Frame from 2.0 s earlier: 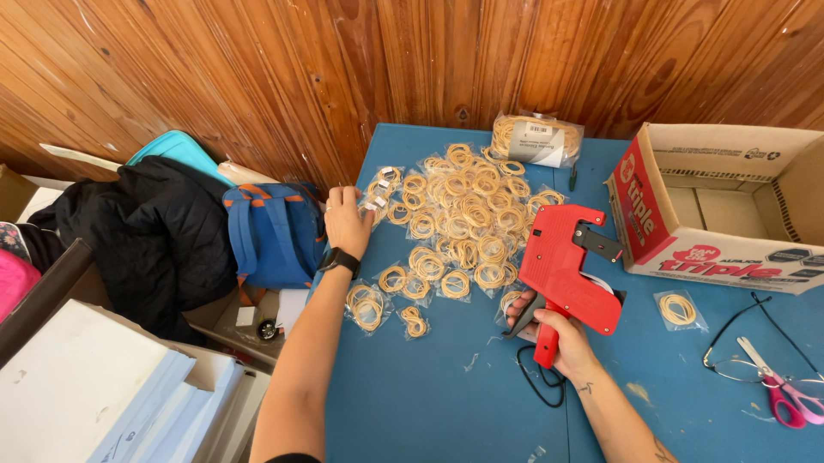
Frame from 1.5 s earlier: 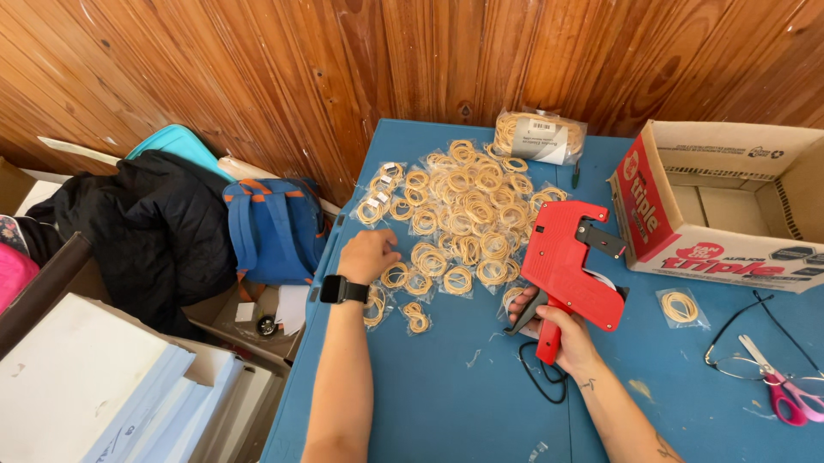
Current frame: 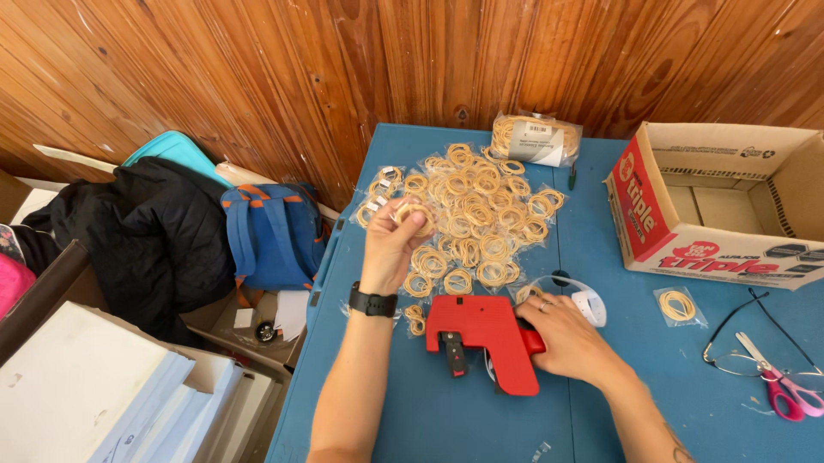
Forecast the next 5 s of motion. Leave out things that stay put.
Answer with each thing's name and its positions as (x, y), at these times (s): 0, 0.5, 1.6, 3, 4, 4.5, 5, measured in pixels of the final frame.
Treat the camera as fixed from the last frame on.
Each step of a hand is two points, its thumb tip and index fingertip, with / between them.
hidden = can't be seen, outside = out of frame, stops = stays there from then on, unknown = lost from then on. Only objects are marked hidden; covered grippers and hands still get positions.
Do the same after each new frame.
red price label gun: (487, 334) (485, 333) (485, 333) (485, 333) (484, 333) (487, 346) (528, 286)
small packet of rubber bands: (412, 216) (446, 229) (474, 247) (438, 219) (435, 207) (417, 201) (451, 202)
left hand: (422, 215)/(419, 200) (463, 229)/(458, 215) (496, 249)/(494, 235) (459, 222)/(452, 201) (433, 209)/(431, 189) (404, 200)/(410, 184) (433, 208)/(441, 184)
right hand: (532, 348)/(518, 325) (519, 256)/(506, 242) (501, 231)/(491, 225) (603, 214)/(590, 230) (530, 356)/(520, 316) (522, 369)/(519, 334) (499, 330)/(499, 301)

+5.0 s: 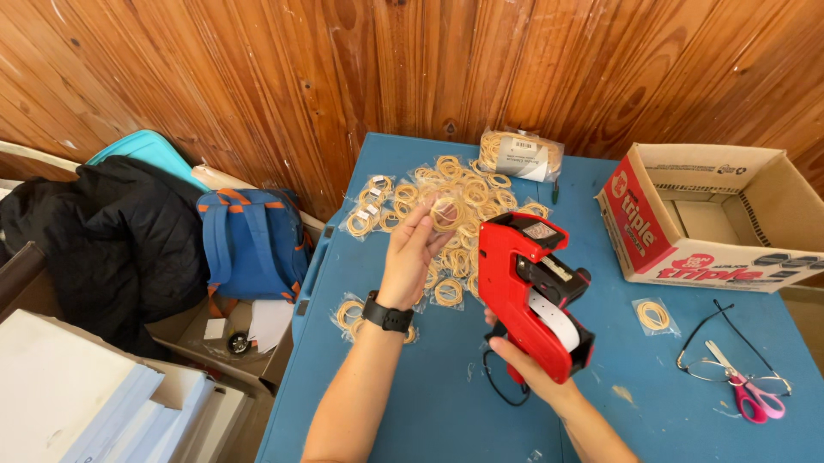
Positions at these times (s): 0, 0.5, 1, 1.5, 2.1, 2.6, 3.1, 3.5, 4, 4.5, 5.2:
red price label gun: (528, 293) (517, 282) (510, 284) (496, 278) (499, 272) (528, 264) (521, 263) (524, 263) (522, 263) (506, 260) (495, 271)
small packet of rubber bands: (444, 211) (449, 215) (453, 216) (446, 220) (415, 203) (343, 232) (349, 239) stops
small packet of rubber bands: (349, 313) (349, 313) (349, 313) (349, 313) (349, 313) (349, 313) (349, 313) (366, 310) (371, 314) (407, 274) (481, 244)
left hand: (429, 217)/(436, 193) (433, 219)/(442, 194) (436, 222)/(447, 198) (445, 221)/(457, 199) (400, 206)/(407, 183) (335, 224)/(322, 207) (348, 236)/(328, 209) (372, 307)/(372, 284) (374, 312)/(376, 296) (384, 257)/(391, 256) (446, 232)/(445, 234)
right hand: (494, 337)/(493, 309) (489, 314)/(492, 302) (475, 320)/(494, 302) (469, 323)/(486, 305) (487, 323)/(479, 303) (506, 309)/(497, 292) (498, 314)/(489, 297) (498, 312)/(492, 290) (496, 311)/(491, 291) (515, 309)/(533, 278) (520, 247)/(514, 226)

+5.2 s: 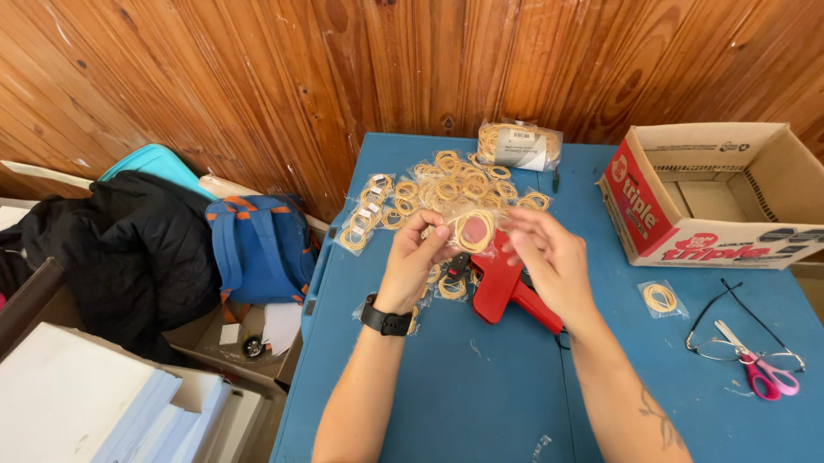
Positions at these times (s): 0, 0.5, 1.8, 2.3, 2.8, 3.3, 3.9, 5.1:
pink-handled scissors: (751, 359) (751, 359) (751, 359) (760, 378) (819, 451) (517, 305) (469, 266) (468, 254)
small packet of rubber bands: (472, 231) (462, 247) (462, 206) (441, 208) (422, 210) (411, 206) (394, 207) (407, 208)
left hand: (444, 225)/(444, 226) (478, 245)/(471, 218) (439, 224)/(419, 189) (441, 223)/(426, 193) (438, 223)/(431, 195) (436, 219)/(430, 190) (434, 224)/(422, 197) (441, 228)/(429, 199)
right hand: (517, 235)/(510, 214) (512, 212)/(502, 228) (777, 382)/(797, 377) (761, 396)/(790, 425) outside/(822, 460) (507, 333)/(502, 314) (458, 292)/(452, 272) (456, 275)/(451, 263)

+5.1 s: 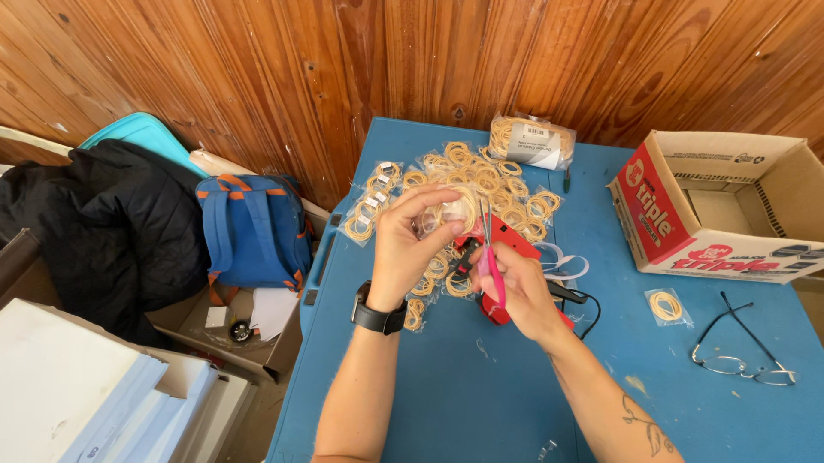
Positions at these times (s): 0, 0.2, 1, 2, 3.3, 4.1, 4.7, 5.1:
pink-handled scissors: (489, 255) (490, 250) (504, 232) (563, 233) (487, 256) (489, 256) (487, 253) (577, 221)
small packet of rubber bands: (456, 210) (462, 215) (464, 216) (490, 243) (463, 207) stops
left hand: (468, 227)/(457, 196) (478, 237)/(469, 205) (478, 235)/(470, 203) (498, 251)/(494, 208) (468, 210)/(454, 203) stops
right hand: (478, 277)/(469, 263) (477, 271)/(469, 258) (491, 247)/(482, 242) (520, 242)/(558, 217) (470, 282)/(463, 262) (473, 282)/(464, 260) (466, 273)/(465, 259) (574, 226)/(556, 219)

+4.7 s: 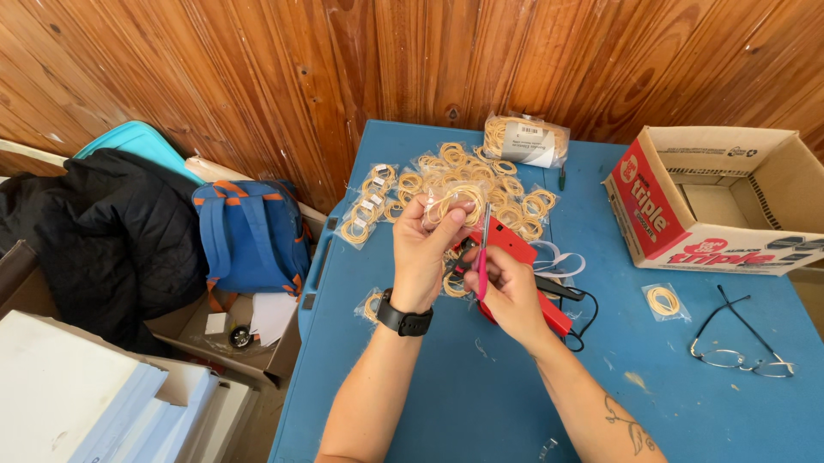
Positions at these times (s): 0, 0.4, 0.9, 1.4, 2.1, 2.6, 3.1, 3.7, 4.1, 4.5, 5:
pink-handled scissors: (483, 252) (570, 218) (540, 228) (553, 228) (625, 220) (567, 219) (517, 262) (513, 259) (522, 251) (528, 238) (522, 227)
small packet of rubber bands: (458, 206) (455, 203) (486, 248) (501, 249) (549, 224) (497, 232) (469, 218) (465, 219) (464, 220) (465, 223) (472, 229)
left hand: (462, 210)/(450, 206) (461, 207)/(448, 200) (494, 254)/(491, 208) (351, 187)/(336, 178) (390, 200)/(398, 200) (501, 242)/(494, 199) (462, 226)/(456, 192) (461, 227)/(456, 193) (458, 227)/(455, 194) (464, 230)/(460, 196) (471, 235)/(472, 200)
right hand: (462, 272)/(461, 259) (568, 223)/(551, 217) (504, 247)/(542, 205) (515, 241)/(558, 205) (568, 219)/(623, 202) (519, 235)/(547, 201) (504, 289)/(492, 276) (498, 287)/(493, 275) (503, 275)/(501, 265) (531, 264)/(524, 228) (534, 256)/(527, 221)

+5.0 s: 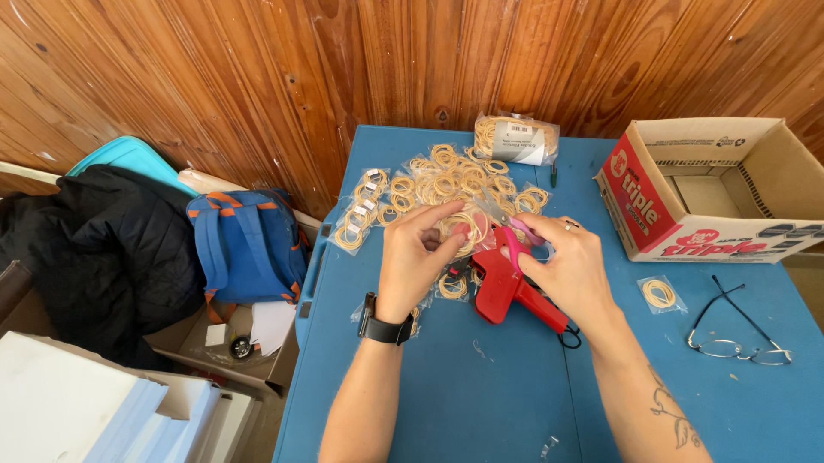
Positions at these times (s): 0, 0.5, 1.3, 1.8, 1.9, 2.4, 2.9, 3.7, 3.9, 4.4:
red price label gun: (498, 270) (498, 270) (498, 270) (498, 270) (498, 270) (498, 270) (498, 270) (542, 256) (572, 283) (536, 281)
pink-handled scissors: (507, 228) (543, 227) (628, 233) (630, 209) (690, 219) (638, 408) (613, 410) (600, 431) stops
small packet of rubber bands: (460, 231) (465, 232) (435, 316) (415, 373) (415, 373) (415, 373) (412, 372) (416, 268) (427, 223) (449, 210)
left hand: (461, 238)/(460, 202) (458, 239)/(460, 203) (489, 249)/(479, 252) (474, 229)/(483, 245) (463, 229)/(466, 251) outside/(535, 461) (407, 370)/(404, 347) (425, 261)/(419, 247) (421, 220)/(429, 211) (429, 204)/(447, 191)
right hand: (525, 255)/(516, 221) (543, 234)/(539, 215) (627, 238)/(608, 205) (614, 210)/(617, 171) (663, 253)/(684, 192) (661, 429)/(661, 421) (639, 430)/(638, 420) (517, 311)/(529, 275) (510, 312)/(507, 287) (496, 309)/(508, 290)

